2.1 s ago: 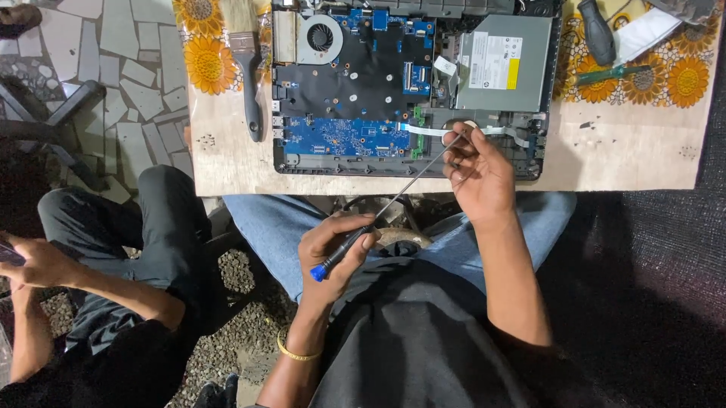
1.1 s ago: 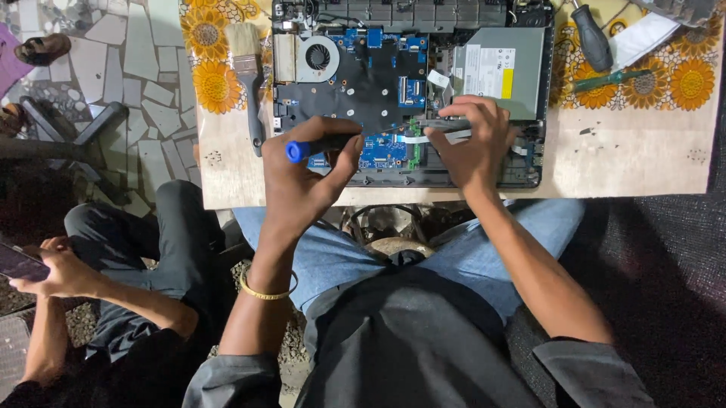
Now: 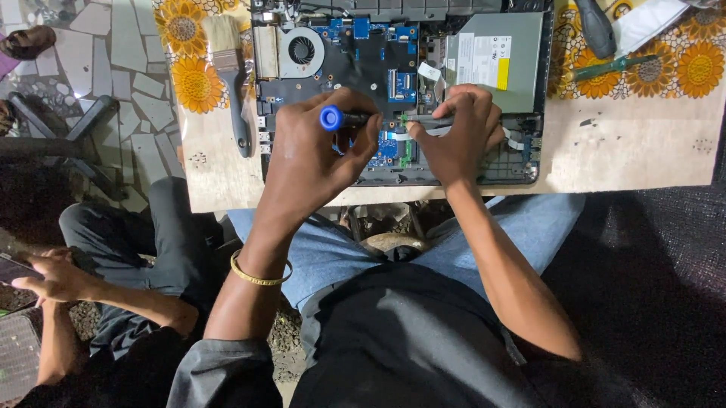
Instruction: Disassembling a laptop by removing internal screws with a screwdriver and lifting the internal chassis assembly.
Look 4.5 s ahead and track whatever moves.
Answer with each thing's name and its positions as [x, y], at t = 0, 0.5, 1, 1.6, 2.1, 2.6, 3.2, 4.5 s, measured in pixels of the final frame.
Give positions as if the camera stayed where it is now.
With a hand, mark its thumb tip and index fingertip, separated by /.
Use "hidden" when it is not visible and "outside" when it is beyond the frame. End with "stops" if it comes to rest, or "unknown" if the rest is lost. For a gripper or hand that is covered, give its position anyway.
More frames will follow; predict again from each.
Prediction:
black screwdriver with blue cap: [361, 119] [413, 84] [432, 67] [435, 75] [430, 73] [382, 79] [398, 111] [342, 149]
left hand: [378, 119]/[382, 116] [414, 101]/[415, 87] [429, 96]/[426, 61] [426, 104]/[429, 69] [427, 103]/[416, 71] [409, 97]/[375, 62] [405, 121]/[373, 94] [353, 162]/[311, 142]
right hand: [412, 120]/[435, 114] [462, 91]/[485, 17] [423, 87]/[424, 31] [410, 89]/[424, 17] [420, 89]/[432, 58] [479, 81]/[483, 66] [481, 118]/[482, 103] [530, 122]/[547, 114]

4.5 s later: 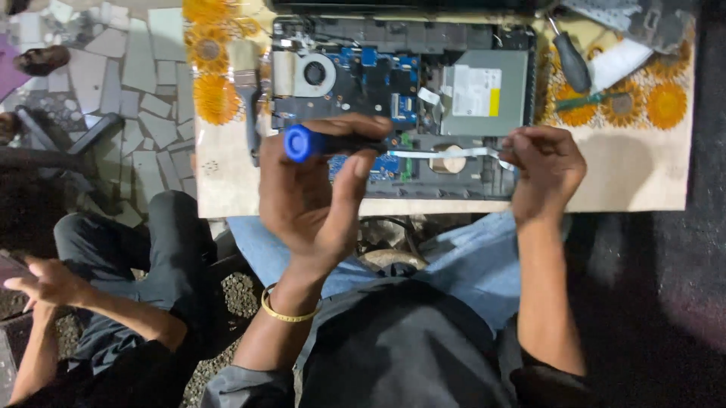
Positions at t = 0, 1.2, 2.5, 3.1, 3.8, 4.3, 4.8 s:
black screwdriver with blue cap: [363, 144] [361, 149] [368, 103] [403, 103] [452, 90] [465, 102] [454, 81]
left hand: [372, 157]/[338, 135] [373, 154]/[334, 141] [382, 106]/[363, 89] [403, 122]/[411, 85] [453, 128]/[438, 76] [458, 124]/[460, 97] [444, 105]/[452, 78]
right hand: [519, 141]/[534, 134] [444, 156]/[465, 140] [446, 149]/[453, 133] [420, 132]/[433, 65] [427, 92]/[469, 76] [435, 106]/[466, 72] [440, 94]/[448, 60]

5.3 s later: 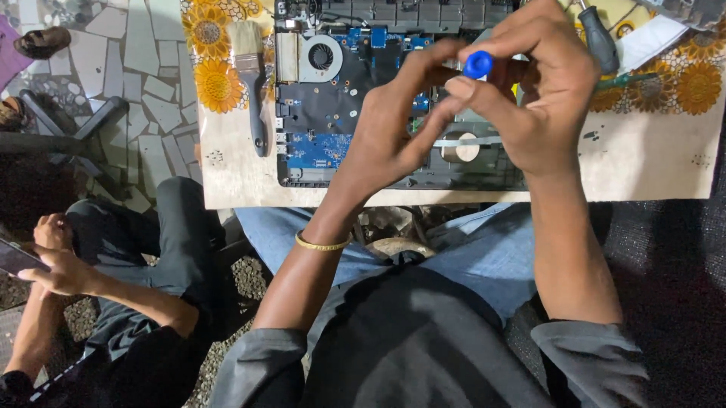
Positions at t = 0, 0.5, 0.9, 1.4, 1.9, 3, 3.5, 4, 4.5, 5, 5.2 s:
black screwdriver with blue cap: [470, 73] [431, 77] [421, 81] [422, 85] [450, 113] [435, 105] [454, 109] [449, 83] [468, 81] [419, 100] [332, 87]
left hand: [460, 107]/[458, 47] [441, 94]/[438, 60] [437, 101]/[430, 74] [434, 101]/[431, 76] [454, 128]/[457, 97] [441, 117]/[443, 87] [447, 124]/[463, 86] [431, 113]/[443, 85] [453, 113]/[442, 86] [439, 113]/[435, 93] [354, 88]/[347, 76]
right hand: [455, 78]/[482, 61] [473, 88]/[496, 46] [458, 98]/[465, 89] [469, 99]/[473, 93] [470, 96]/[473, 90] [474, 96]/[478, 94] [471, 105]/[473, 73] [426, 96]/[422, 62] [425, 75]/[486, 74] [509, 132]/[541, 32] [590, 128]/[597, 102]

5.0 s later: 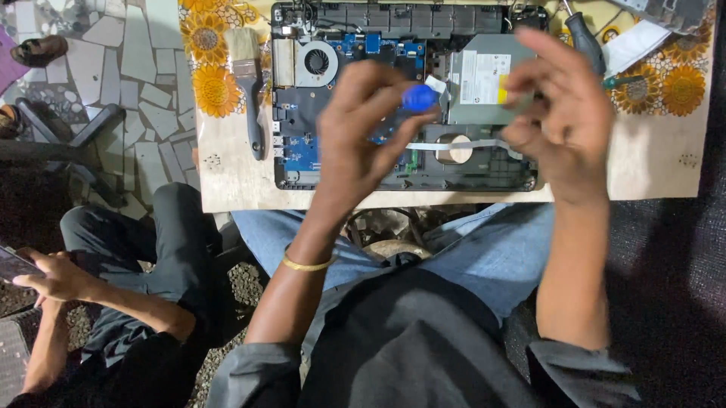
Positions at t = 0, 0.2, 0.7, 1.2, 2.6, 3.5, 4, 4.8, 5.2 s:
black screwdriver with blue cap: [412, 104] [326, 93] [344, 129] [313, 143] [275, 158] [315, 176] [316, 169] [323, 176] [325, 173]
left hand: [432, 117]/[427, 98] [348, 94]/[341, 82] [366, 125]/[358, 114] [306, 135]/[298, 128] [270, 149]/[264, 147] [312, 175]/[297, 161] [313, 164]/[297, 156] [319, 173]/[312, 166] [324, 170]/[313, 163]
right hand: [501, 135]/[529, 37] [581, 130]/[587, 105] [468, 152]/[461, 136] [565, 152]/[576, 144] [566, 157]/[575, 151] [447, 166]/[465, 134] [440, 174]/[459, 146] [430, 174]/[445, 149] [418, 168]/[431, 141]

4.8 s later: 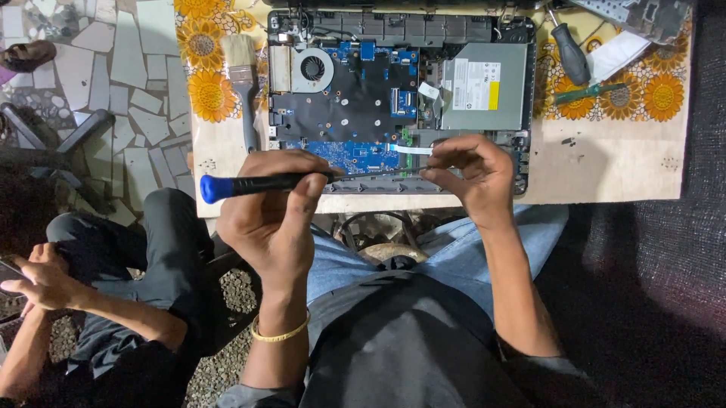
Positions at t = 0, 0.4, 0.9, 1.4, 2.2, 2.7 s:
black screwdriver with blue cap: [323, 178] [325, 175] [360, 120] [390, 115] [381, 138] [324, 158]
left hand: [320, 175]/[313, 168] [324, 172]/[313, 165] [378, 115]/[375, 107] [412, 112]/[412, 103] [398, 134]/[394, 129] [316, 149]/[311, 142]
right hand: [425, 176]/[440, 151] [413, 171]/[426, 144] [432, 157]/[438, 140] [435, 157]/[440, 145] [467, 166]/[464, 159] [551, 169]/[564, 157]

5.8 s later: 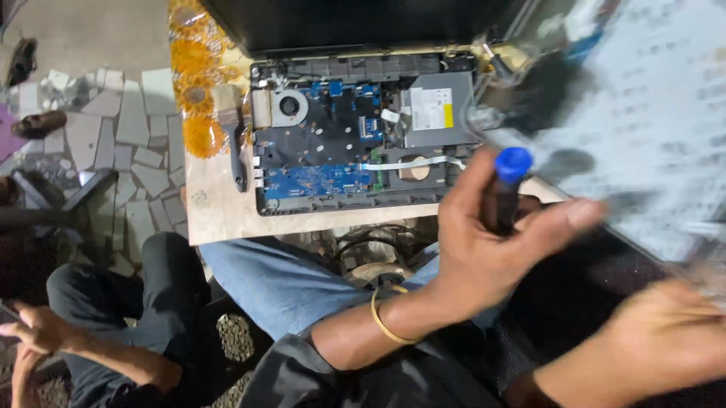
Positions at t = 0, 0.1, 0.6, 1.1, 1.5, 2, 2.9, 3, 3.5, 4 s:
black screwdriver with blue cap: [506, 210] [474, 198] [391, 200] [255, 142] [222, 94] [213, 81] [197, 207] [233, 192] [327, 227] [331, 223]
gray laptop top case panel: [647, 125] [635, 136] [576, 174] [423, 165] [369, 126] [361, 121] stops
left hand: [568, 215]/[528, 149] [533, 190]/[503, 182] [426, 198]/[421, 160] [279, 149]/[272, 141] [243, 100]/[240, 96] [229, 83]/[234, 76] [168, 197]/[202, 193] [208, 188]/[233, 189] [309, 225]/[332, 217] [323, 222]/[339, 217]

